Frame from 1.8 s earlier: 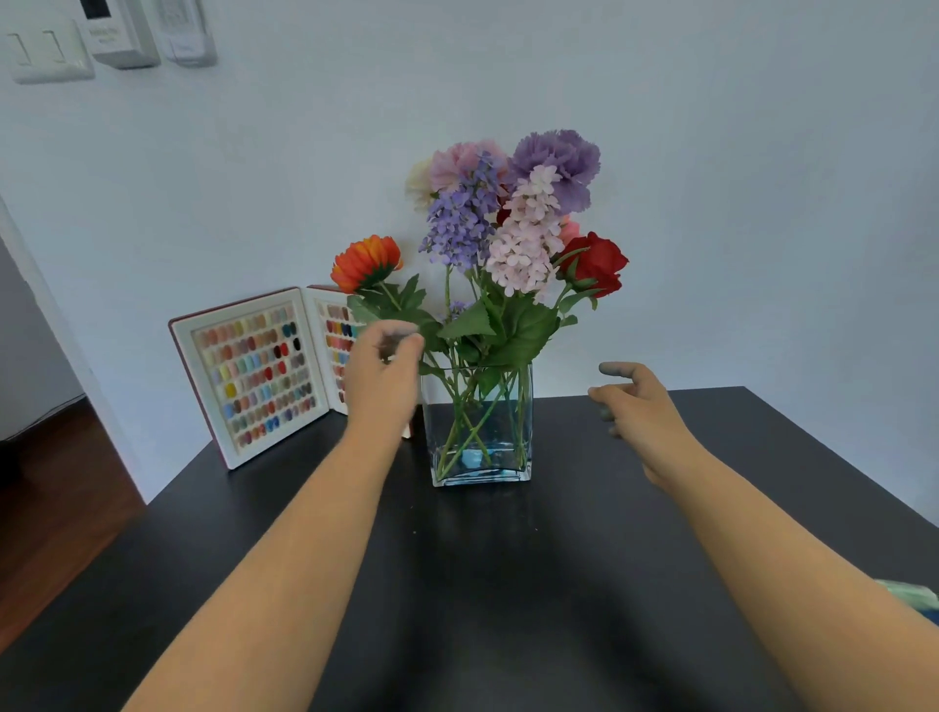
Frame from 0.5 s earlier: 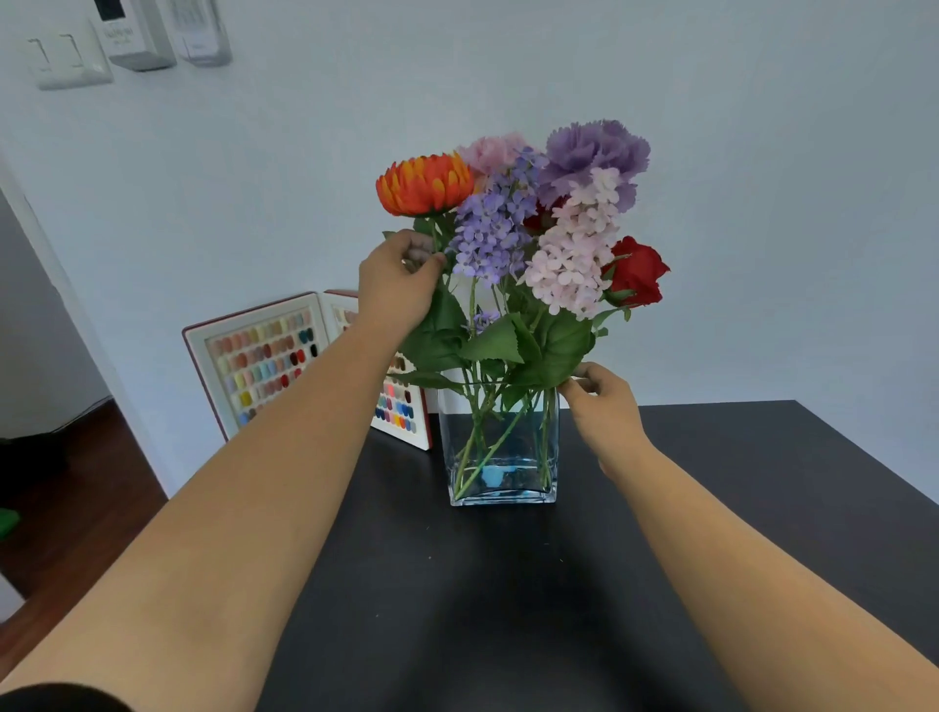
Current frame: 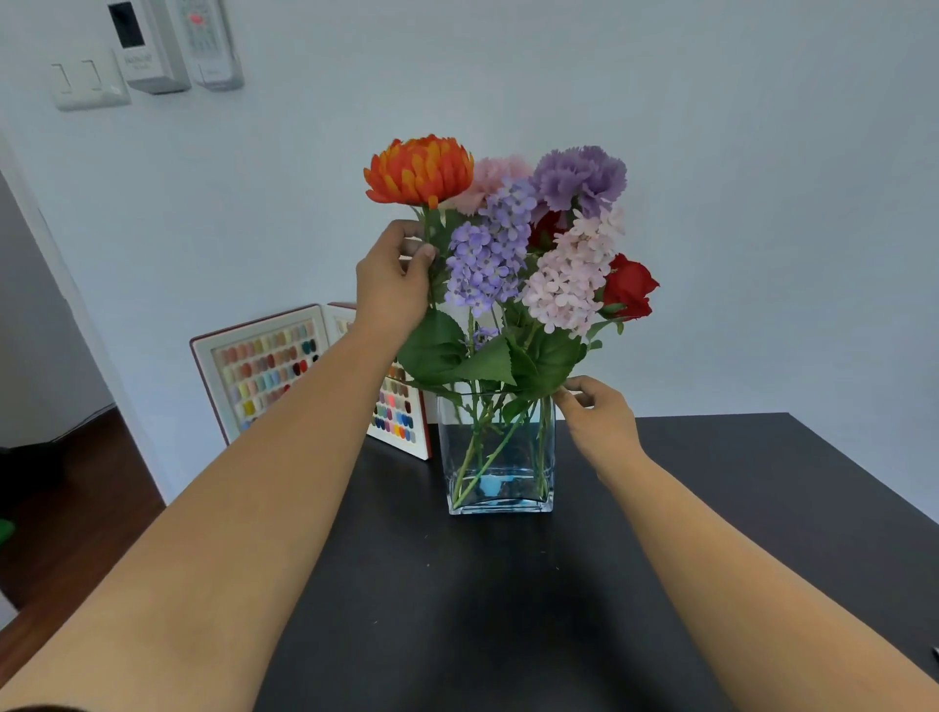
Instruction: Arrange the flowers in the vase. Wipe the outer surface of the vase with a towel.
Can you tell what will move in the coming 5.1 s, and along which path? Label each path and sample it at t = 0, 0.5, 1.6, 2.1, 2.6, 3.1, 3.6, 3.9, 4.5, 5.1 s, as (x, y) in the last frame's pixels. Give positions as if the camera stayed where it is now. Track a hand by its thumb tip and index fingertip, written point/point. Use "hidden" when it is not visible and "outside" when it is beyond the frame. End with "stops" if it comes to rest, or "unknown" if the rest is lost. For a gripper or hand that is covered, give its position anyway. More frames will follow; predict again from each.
orange flower: (420, 172) (419, 211) (438, 246) stops
dark blue towel: outside outside outside outside outside outside outside outside (745, 661) (497, 446)
left hand: (422, 249)/(425, 237) (413, 283)/(428, 265) (421, 337)/(437, 309) (546, 441)/(577, 425) (858, 605)/(898, 601) outside/(904, 682) outside/(938, 661) (875, 648)/(857, 628) (600, 551)/(598, 541) (424, 459)/(420, 454)
right hand: (557, 380)/(553, 385) (556, 382)/(552, 385) (564, 410)/(554, 390) (676, 450)/(659, 432) outside outside outside outside (724, 619)/(744, 513) (538, 440)/(511, 435)

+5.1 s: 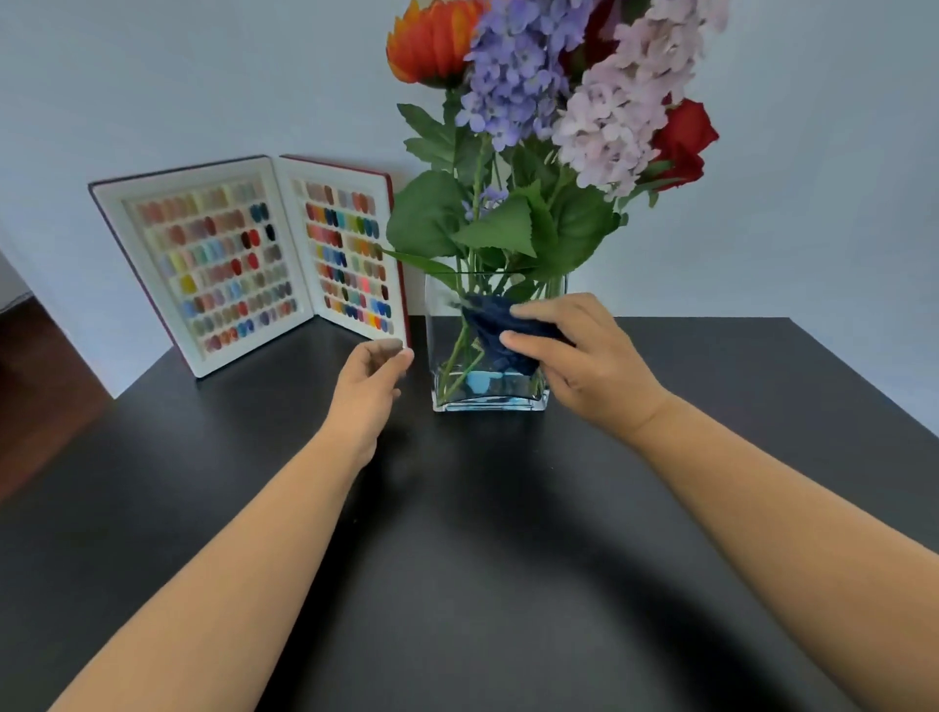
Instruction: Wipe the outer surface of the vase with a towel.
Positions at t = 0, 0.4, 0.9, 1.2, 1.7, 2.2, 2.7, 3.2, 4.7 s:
dark blue towel: (506, 332) (480, 341) (473, 346) (469, 389) (485, 386) (504, 342) (530, 317) (534, 398) (452, 398)
left hand: (407, 349)/(402, 345) (415, 300)/(420, 279) (436, 299)/(438, 278) (438, 301)/(428, 281) (443, 302)/(435, 283) (448, 320)/(435, 289) (450, 320)/(437, 291) (450, 319)/(437, 289) (449, 308)/(439, 292)
right hand: (550, 329)/(517, 323) (505, 371)/(478, 364) (516, 363)/(478, 365) (503, 411)/(474, 409) (524, 406)/(488, 407) (565, 346)/(524, 352) (594, 310)/(548, 307) (584, 409)/(540, 403) (483, 405)/(450, 397)

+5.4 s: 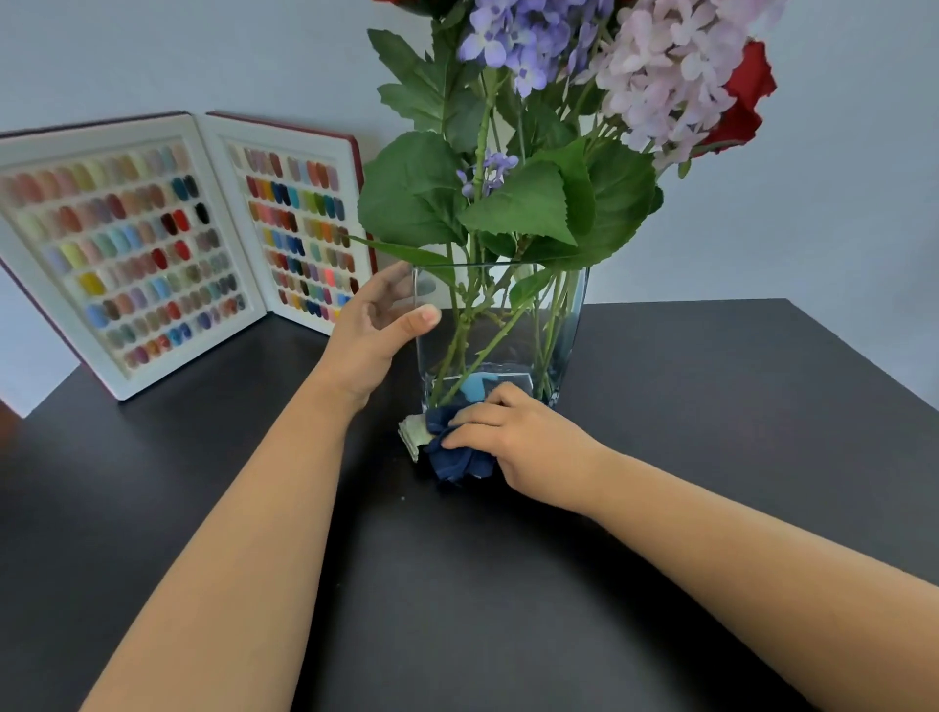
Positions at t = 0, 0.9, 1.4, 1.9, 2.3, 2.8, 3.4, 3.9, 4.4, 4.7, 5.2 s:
dark blue towel: (456, 442) (512, 438) (460, 439) (530, 436) (470, 439) (597, 389) (493, 401) (506, 438) (495, 422) (493, 313) (441, 315)
left hand: (442, 314)/(417, 277) (438, 311)/(419, 278) (444, 296)/(426, 272) (435, 294)/(424, 272) (436, 290)/(424, 272) (436, 299)/(426, 281) (430, 303)/(424, 277) (437, 290)/(435, 275) (435, 297)/(431, 273) (406, 269)/(427, 264) (410, 264)/(427, 274)
right hand: (497, 443)/(446, 437) (552, 441)/(503, 432) (496, 436)/(448, 425) (574, 427)/(520, 421) (502, 431)/(450, 418) (649, 382)/(586, 364) (515, 410)/(481, 403) (552, 434)/(493, 430) (545, 411)/(488, 408) (546, 318)/(497, 305) (490, 298)/(443, 300)

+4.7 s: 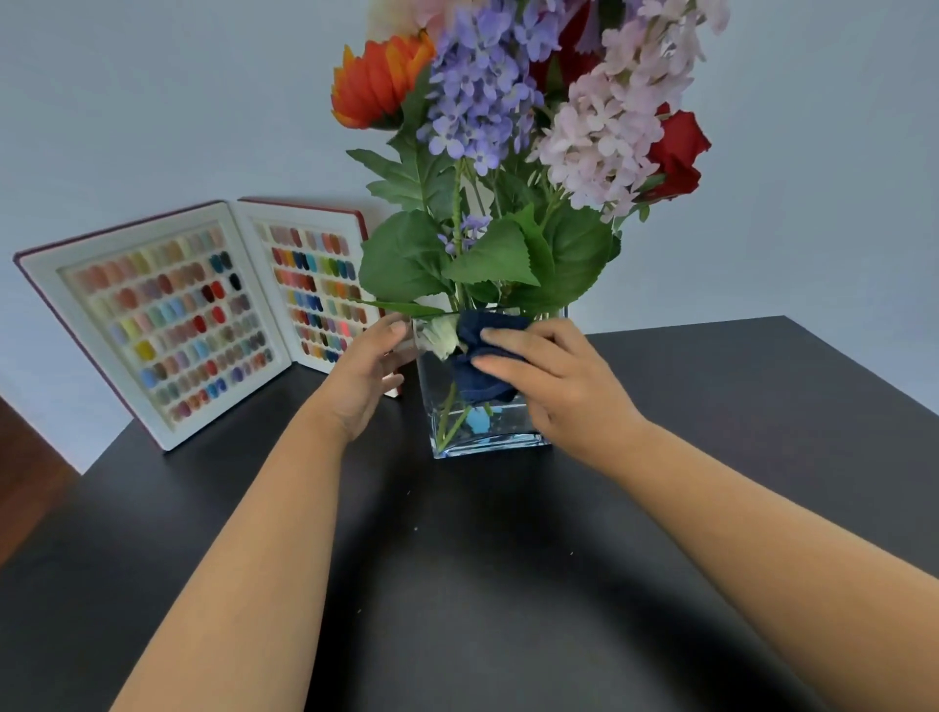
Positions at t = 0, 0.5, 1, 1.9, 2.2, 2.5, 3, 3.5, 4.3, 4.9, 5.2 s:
dark blue towel: (486, 355) (438, 361) (410, 419) (490, 411) (500, 424) (521, 394) (604, 423) (583, 352) (577, 412) (572, 410) (593, 404)
left hand: (407, 323)/(428, 314) (411, 318)/(428, 324) (407, 328)/(426, 327) (429, 347)/(432, 327) (446, 370)/(429, 331) stops
right hand: (534, 357)/(488, 348) (477, 344)/(439, 348) (445, 399)/(421, 400) (530, 413)/(488, 414) (545, 412)/(498, 413) (569, 398)/(521, 398) (611, 413)/(595, 370) (586, 332)/(583, 316) (581, 394)/(574, 373) (580, 389)/(573, 370) (597, 383)/(592, 361)

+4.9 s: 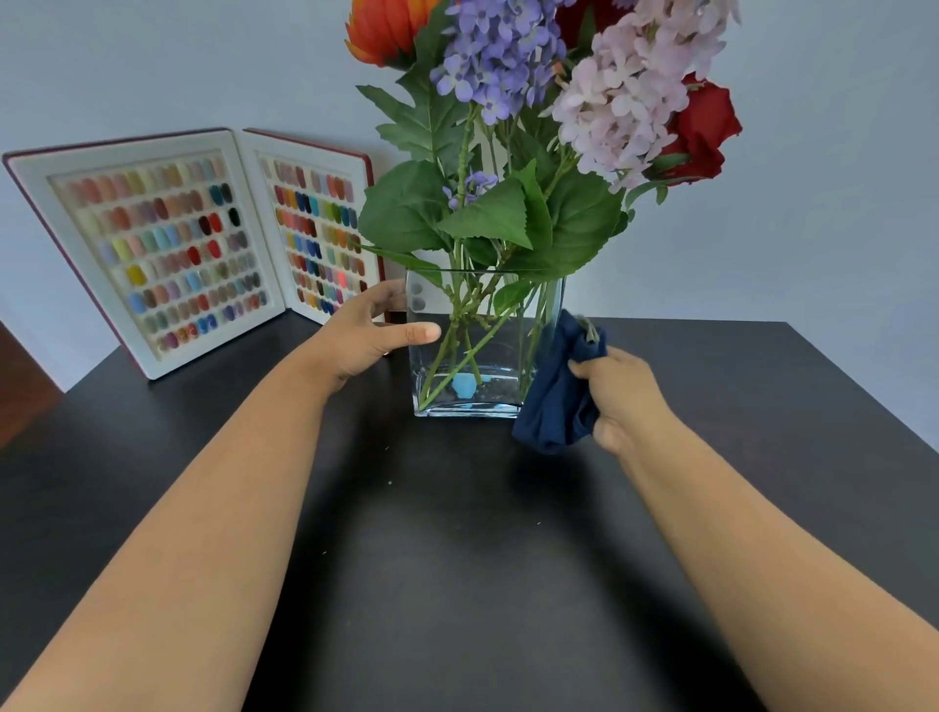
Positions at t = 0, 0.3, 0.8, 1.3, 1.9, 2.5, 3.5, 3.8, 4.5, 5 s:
dark blue towel: (559, 386) (580, 383) (526, 370) (517, 408) (436, 425) (485, 420) (485, 328) (493, 418) (505, 417) (522, 338)
right hand: (570, 367)/(565, 347) (587, 363)/(586, 340) (547, 372)/(526, 348) (550, 411)/(521, 403) (466, 437)/(433, 412) (519, 409)/(486, 396) (540, 329)/(501, 314) (525, 438)/(492, 423) (542, 428)/(508, 416) (571, 345)/(532, 330)

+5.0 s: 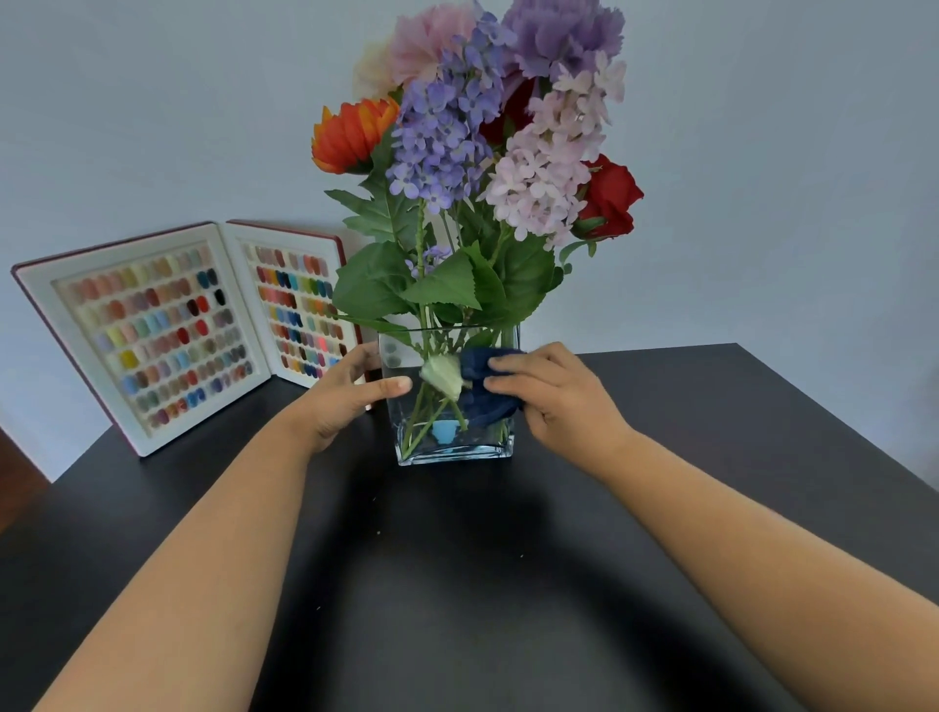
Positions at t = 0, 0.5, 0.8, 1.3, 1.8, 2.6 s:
dark blue towel: (489, 385) (496, 472) (552, 458) (635, 520) outside outside
left hand: (410, 379)/(403, 345) (415, 380)/(402, 352) (426, 438)/(404, 423) (660, 509)/(633, 491) (877, 591)/(881, 579) outside
right hand: (534, 386)/(497, 376) (533, 460)/(486, 455) (548, 443)/(543, 418) (658, 461)/(630, 470) outside outside

